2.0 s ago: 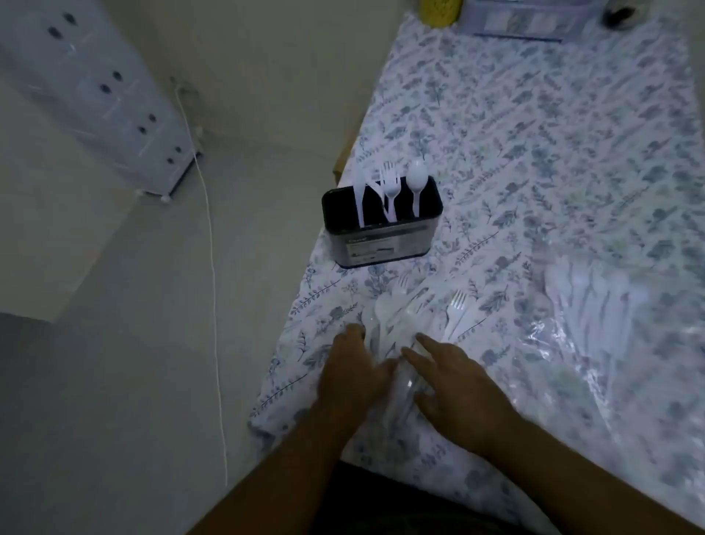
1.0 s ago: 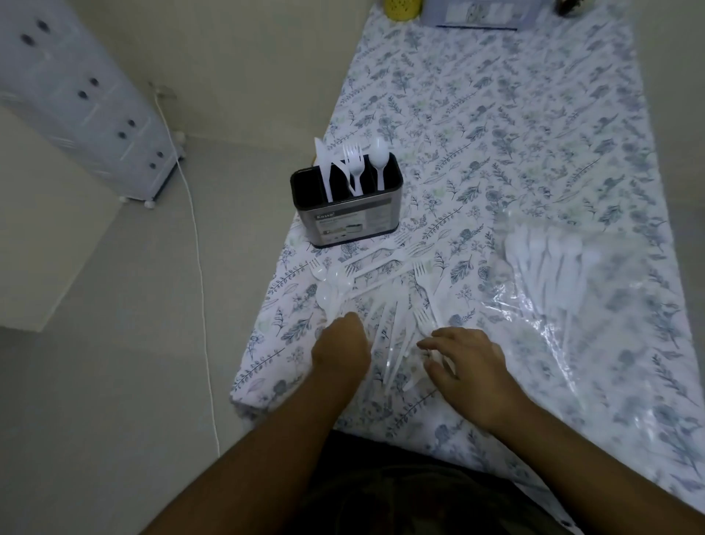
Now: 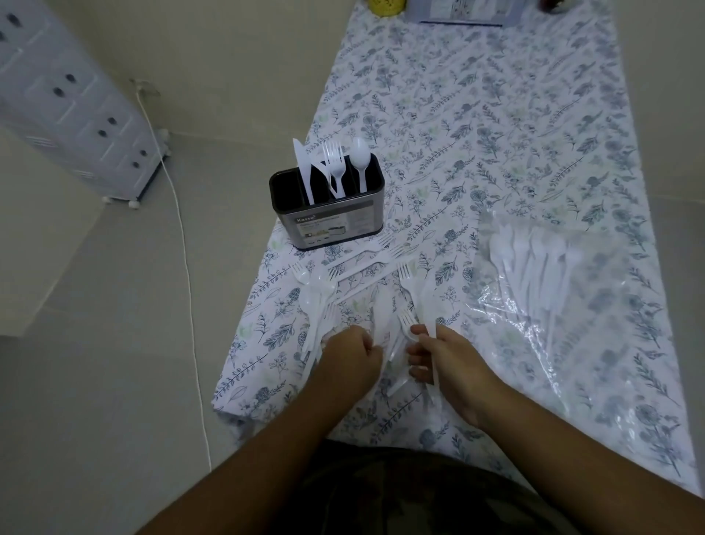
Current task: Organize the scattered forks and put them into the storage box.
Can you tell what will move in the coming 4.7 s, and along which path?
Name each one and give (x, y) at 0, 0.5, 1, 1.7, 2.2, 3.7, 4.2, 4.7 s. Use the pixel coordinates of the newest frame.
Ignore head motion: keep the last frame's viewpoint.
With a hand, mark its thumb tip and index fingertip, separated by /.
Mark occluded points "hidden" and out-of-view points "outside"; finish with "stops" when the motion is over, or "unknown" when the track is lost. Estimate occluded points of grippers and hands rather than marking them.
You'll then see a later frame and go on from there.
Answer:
bunch of white plastic knives: (431, 336) (449, 349) (454, 347) (434, 341) (442, 327) (420, 334) (442, 339) (474, 342)
white plastic spoon: (308, 304) (308, 304) (308, 304) (308, 304) (308, 304) (343, 299) (339, 294) (325, 293)
white plastic spoon: hidden hidden hidden hidden hidden (397, 381) (397, 381) (435, 354)
left hand: (378, 342)/(370, 348) (387, 359)/(379, 359) (408, 339)/(409, 344) (367, 339)/(364, 336) (417, 354)/(409, 361) (348, 328)/(338, 321) (330, 316)/(330, 335) (402, 374)/(410, 362)
right hand: (416, 336)/(409, 334) (437, 343)/(429, 343) (437, 337)/(431, 339) (419, 323)/(414, 327) (422, 315)/(415, 313) (397, 333)/(394, 336) (423, 332)/(415, 325) (456, 335)/(448, 340)

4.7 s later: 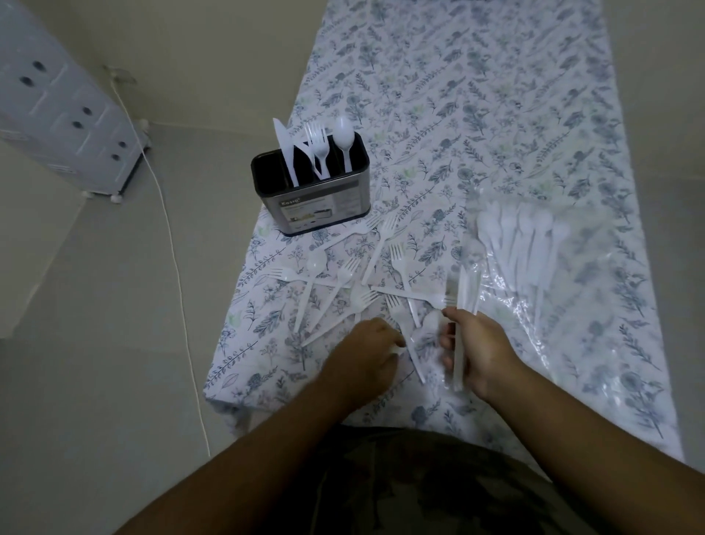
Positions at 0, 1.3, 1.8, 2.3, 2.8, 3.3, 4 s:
bunch of white plastic knives: (464, 320) (412, 297) (420, 301) (340, 190) (291, 133) (291, 148) (291, 148)
bunch of white plastic forks: (363, 292) (363, 292) (363, 292) (363, 292) (363, 292) (363, 292) (350, 304)
white plastic spoon: (425, 332) (397, 365) stops
left hand: (393, 354)/(401, 341) (419, 321)/(407, 309) (423, 320)/(424, 301) (337, 210)/(335, 196) (281, 151)/(286, 142) (300, 267)/(297, 268) (336, 296)/(331, 297)
right hand: (445, 313)/(438, 319) (420, 299)/(393, 307) (425, 310)/(404, 309) (341, 208)/(331, 207) (294, 146)/(295, 163) (357, 221)/(357, 218) (380, 299)/(396, 321)

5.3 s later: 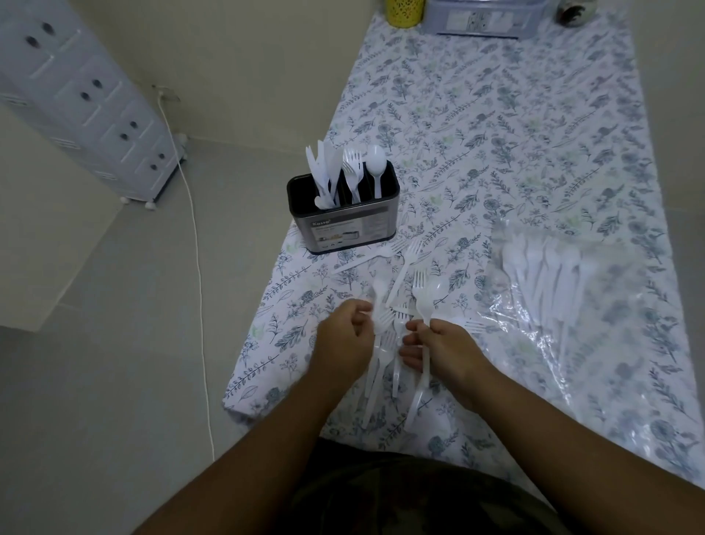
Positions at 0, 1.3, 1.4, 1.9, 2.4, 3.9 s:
bunch of white plastic forks: (424, 320) (428, 338) (431, 341) (431, 330) (435, 351) (435, 359)
white plastic spoon: (378, 292) hidden hidden (395, 329) stops
left hand: (365, 318)/(369, 307) (402, 336)/(399, 326) (406, 332)/(403, 321) (419, 340)/(424, 328) (397, 357)/(385, 350) (396, 352)/(391, 336)
right hand: (419, 323)/(405, 330) (428, 341)/(420, 341) (429, 340)/(420, 338) (423, 337)/(422, 326) (423, 343)/(418, 341) (424, 354)/(419, 350)

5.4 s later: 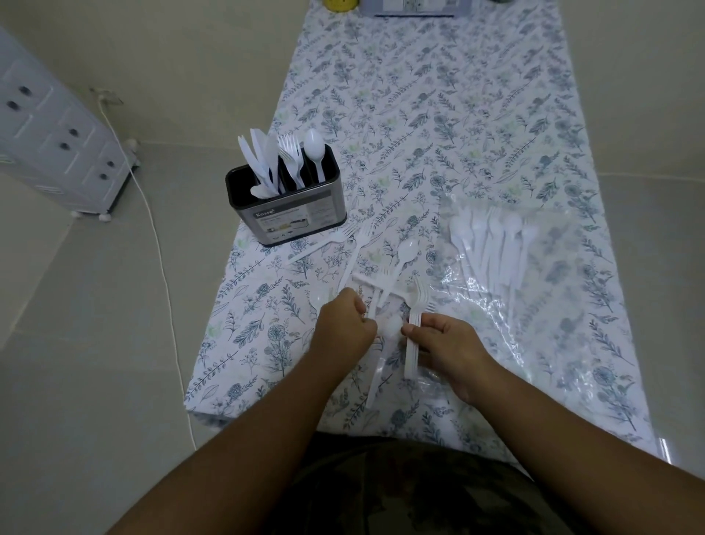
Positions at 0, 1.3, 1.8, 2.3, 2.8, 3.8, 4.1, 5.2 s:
bunch of white plastic forks: (415, 329) (392, 338) (405, 341) (399, 322) (399, 323) (408, 317) (397, 321) (395, 315)
left hand: (365, 322)/(363, 315) (367, 314)/(352, 319) (339, 316)/(337, 305) (380, 340)/(384, 319) (379, 337)/(391, 317) (397, 315)/(395, 304) (383, 308)/(385, 301) (380, 318)/(383, 297)
right hand: (405, 326)/(401, 323) (383, 343)/(379, 336) (395, 337)/(392, 332) (392, 323)/(385, 316) (393, 324)/(386, 318) (400, 321)/(395, 315) (384, 327)/(385, 315) (384, 314)/(383, 307)

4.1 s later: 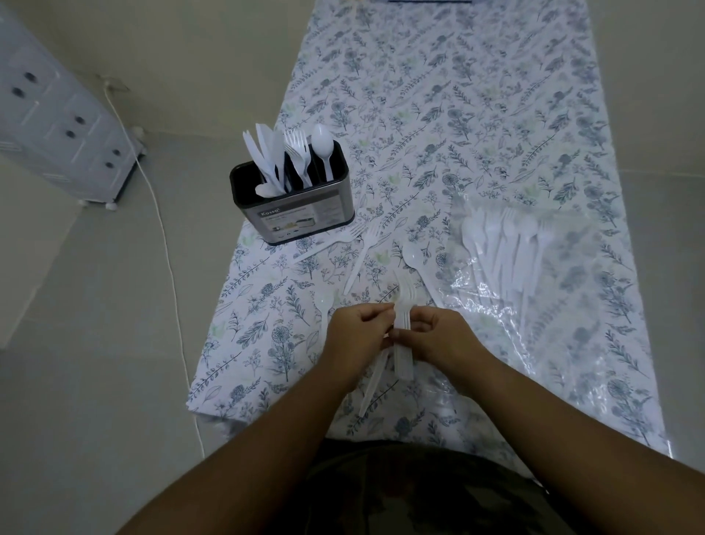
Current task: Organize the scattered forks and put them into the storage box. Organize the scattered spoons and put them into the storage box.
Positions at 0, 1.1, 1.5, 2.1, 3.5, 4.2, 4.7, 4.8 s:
bunch of white plastic forks: (404, 328) (404, 322) (402, 321) (406, 311) (379, 299) (292, 123) (301, 157) (301, 162)
left hand: (390, 313)/(392, 306) (387, 324)/(390, 303) (321, 264)/(332, 264) (388, 314)/(387, 293) (379, 324)/(368, 298) (289, 135)/(288, 128) (274, 169)/(281, 164) (279, 165)/(283, 152)
right hand: (391, 333)/(392, 322) (391, 320)/(390, 313) (386, 325)/(386, 315) (391, 319)/(392, 310) (382, 316)/(373, 319) (298, 135)/(285, 115) (320, 159)/(321, 160) (327, 164)/(326, 156)

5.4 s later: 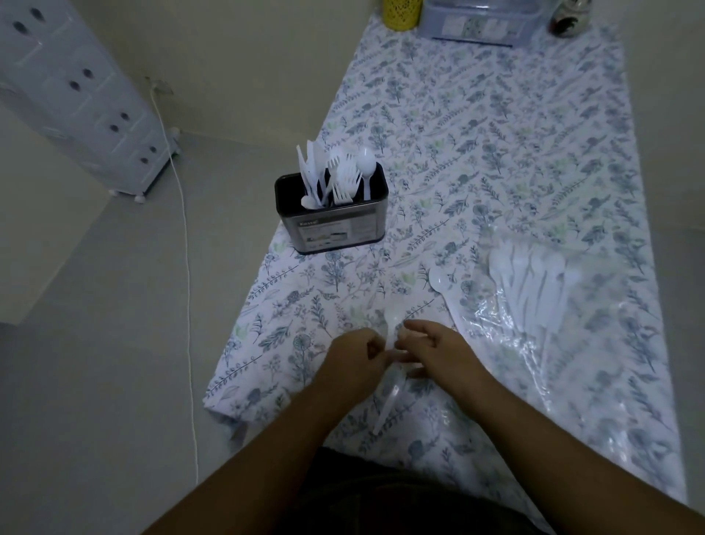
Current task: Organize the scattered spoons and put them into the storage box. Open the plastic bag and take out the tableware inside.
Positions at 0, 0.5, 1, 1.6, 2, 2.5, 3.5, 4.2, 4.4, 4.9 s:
white plastic spoon: (392, 331) (469, 378) (472, 374) (493, 330) (488, 359) (431, 316) (376, 130) (376, 188) stops
white plastic spoon: (391, 397) (405, 351) (451, 362) (490, 330) (486, 360) (430, 316) (376, 130) (376, 188) stops
white plastic spoon: (449, 298) (449, 298) (449, 298) (453, 306) (477, 334) (431, 316) (376, 130) (376, 188) stops
clear plastic bag of cutlery: (542, 315) (542, 315) (542, 315) (542, 315) (542, 315) (542, 315) (542, 315) (538, 325) (536, 330) (523, 314)
left hand: (394, 349)/(380, 357) (398, 358)/(393, 370) (443, 358)/(443, 357) (442, 276)/(428, 273) (470, 308)/(470, 301) (420, 285)/(427, 289) (368, 124)/(370, 106) (483, 383)/(480, 354) (471, 400)/(488, 365) (423, 379)/(436, 357)
right hand: (402, 335)/(402, 337) (457, 364)/(453, 370) (461, 350)/(455, 358) (497, 337)/(483, 342) (485, 326)/(468, 312) (425, 313)/(424, 286) (383, 135)/(387, 115) (516, 353)/(502, 355) (512, 421)/(502, 384) (450, 410)/(460, 377)

